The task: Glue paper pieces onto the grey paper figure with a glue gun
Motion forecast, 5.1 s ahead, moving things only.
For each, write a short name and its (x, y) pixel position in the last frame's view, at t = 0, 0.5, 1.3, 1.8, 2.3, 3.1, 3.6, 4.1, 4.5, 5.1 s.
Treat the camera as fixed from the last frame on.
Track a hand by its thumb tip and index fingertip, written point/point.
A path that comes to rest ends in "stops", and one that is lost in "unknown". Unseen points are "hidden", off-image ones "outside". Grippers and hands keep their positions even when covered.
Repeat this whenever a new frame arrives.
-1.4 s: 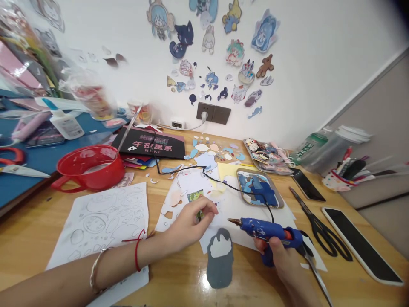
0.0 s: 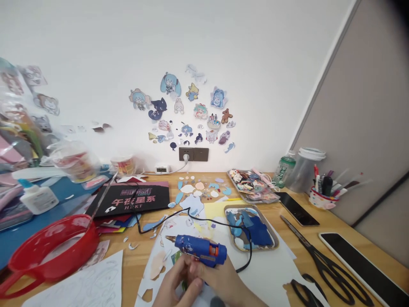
blue hot glue gun: (201, 250) (203, 257) (228, 238) (229, 239) (229, 243) (221, 246) (221, 247) (221, 249) (228, 239) (229, 238)
left hand: (201, 277)/(202, 269) (199, 271)/(203, 262) (199, 262)/(196, 274) (197, 265)/(195, 277) (198, 268)/(195, 280) (194, 243)/(192, 250) (191, 244)/(185, 258) (187, 251)/(184, 254) (179, 232)/(171, 245) (152, 217)/(153, 218)
right hand: (190, 271)/(192, 259) (196, 273)/(192, 262) (210, 249)/(221, 261) (212, 247)/(218, 260) (215, 263)/(228, 271) (205, 257)/(220, 272) (206, 257)/(222, 272) (205, 252)/(218, 267) (211, 247)/(220, 260) (211, 242)/(217, 252)

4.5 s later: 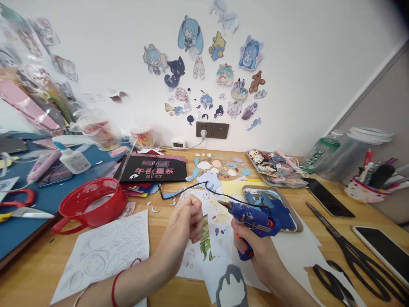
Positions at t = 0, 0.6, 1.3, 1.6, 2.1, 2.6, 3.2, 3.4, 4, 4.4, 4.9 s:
blue hot glue gun: (253, 218) (254, 217) (247, 219) (244, 221) (243, 223) (266, 210) (271, 239) (275, 241) (280, 217) (286, 216) (256, 221)
left hand: (201, 204)/(194, 216) (172, 187)/(173, 188) (218, 211)/(217, 213) (219, 212)/(214, 217) (213, 214)/(202, 224) (185, 187)/(182, 191) (198, 186)/(191, 199) (208, 199)/(198, 207) (204, 195)/(186, 213) (207, 199)/(190, 216) (230, 244)/(234, 237)
right hand: (234, 223)/(242, 236) (233, 218)/(237, 228) (227, 220)/(235, 236) (225, 225)/(232, 239) (223, 226)/(236, 245) (254, 214)/(257, 228) (259, 244)/(275, 253) (258, 242)/(274, 257) (255, 221)/(270, 239) (259, 224)/(277, 242) (238, 230)/(241, 239)

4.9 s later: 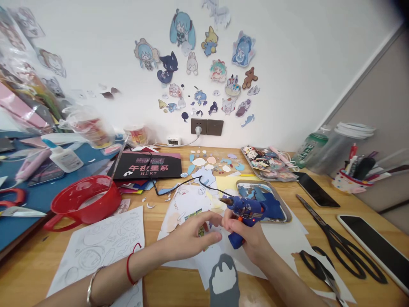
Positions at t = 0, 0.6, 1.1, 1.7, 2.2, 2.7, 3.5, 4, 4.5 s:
blue hot glue gun: (245, 211) (258, 198) (249, 211) (221, 194) (226, 189) (226, 191) (221, 187) stops
left hand: (222, 234)/(226, 227) (246, 230)/(248, 223) (231, 225)/(236, 217) (208, 211)/(209, 208) (215, 214)/(213, 212) (216, 214)/(214, 214) (214, 213)/(211, 214) (214, 214)/(212, 209) (212, 215)/(213, 205)
right hand: (228, 220)/(232, 228) (250, 195)/(244, 206) (223, 211)/(228, 207) (205, 194)/(208, 193) (214, 191)/(215, 205) unknown

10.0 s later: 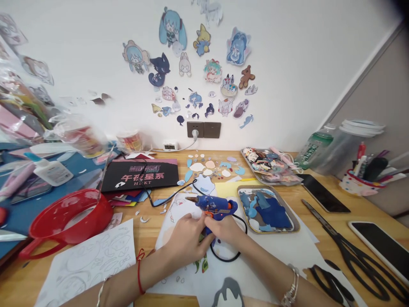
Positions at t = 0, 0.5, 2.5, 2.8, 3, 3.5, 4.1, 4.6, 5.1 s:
white round paper piece: (226, 173) (226, 173) (225, 166) (226, 167) (226, 165) (225, 164) (233, 157) (236, 158) (237, 164)
right hand: (204, 217)/(207, 219) (213, 235)/(209, 225) (223, 163)/(222, 162) (224, 162)/(223, 162) (224, 161)/(223, 161) (224, 161)/(223, 162) (231, 159)/(231, 157) (237, 158)/(236, 157) (238, 161)/(238, 160)

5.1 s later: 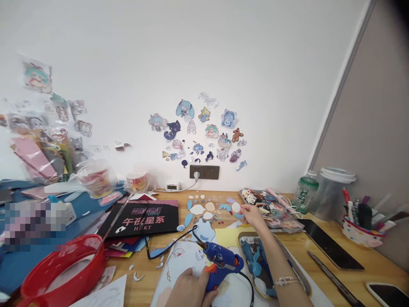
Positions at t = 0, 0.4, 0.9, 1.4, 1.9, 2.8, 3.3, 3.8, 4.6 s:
blue hot glue gun: (223, 258) (224, 258) (224, 258) (227, 256) (230, 256) stops
white round paper piece: (236, 207) (237, 208) (228, 220) stops
left hand: (208, 290)/(204, 286) (208, 290)/(204, 286) (207, 290)/(205, 283) (208, 290)/(206, 282) (210, 292)/(206, 283) (212, 293)/(207, 280) (212, 293)/(208, 276) stops
right hand: (237, 204)/(237, 203) (239, 206)/(239, 206) (231, 214)/(232, 212) (235, 213)/(237, 209) (241, 205)/(243, 202) (227, 206)/(228, 204) (226, 198)/(228, 195) (223, 206)/(223, 202) (222, 209)/(222, 205)

